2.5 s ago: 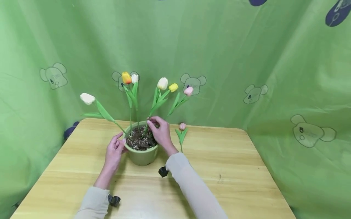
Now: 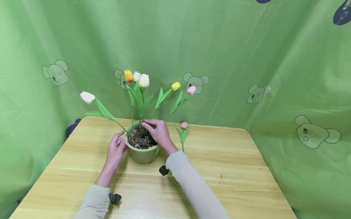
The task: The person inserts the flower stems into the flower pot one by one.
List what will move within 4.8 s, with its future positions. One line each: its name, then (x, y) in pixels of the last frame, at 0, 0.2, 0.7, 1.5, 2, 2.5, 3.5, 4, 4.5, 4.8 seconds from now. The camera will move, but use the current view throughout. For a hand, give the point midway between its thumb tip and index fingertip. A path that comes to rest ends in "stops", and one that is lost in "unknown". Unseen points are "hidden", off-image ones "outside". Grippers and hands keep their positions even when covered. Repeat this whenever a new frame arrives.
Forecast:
pink tulip: (183, 141) (183, 141) (183, 141) (183, 141) (183, 141) (183, 141) (194, 121) (196, 115) (188, 109) (182, 107)
right hand: (152, 122) (159, 120) (192, 123) (193, 146) (190, 149) (191, 151) (197, 133) (197, 127) (187, 122) (180, 121)

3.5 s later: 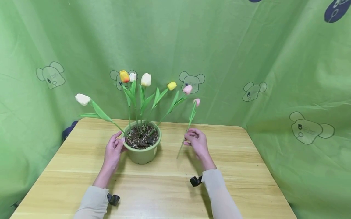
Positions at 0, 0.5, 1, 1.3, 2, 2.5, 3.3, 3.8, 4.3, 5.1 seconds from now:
pink tulip: (191, 120) (192, 114) (184, 108) (177, 107) (162, 113) (158, 115) (150, 117) (147, 119) stops
right hand: (194, 132) (193, 126) (184, 122) (177, 120) (162, 127) (159, 128) (155, 132) (153, 134) stops

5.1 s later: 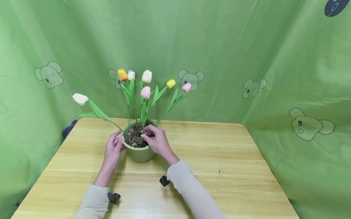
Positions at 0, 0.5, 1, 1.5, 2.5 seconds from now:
left hand: (132, 133) (132, 133) (132, 133) (131, 133) (95, 139)
right hand: (151, 134) (151, 134) (153, 132) (174, 133) (240, 141)

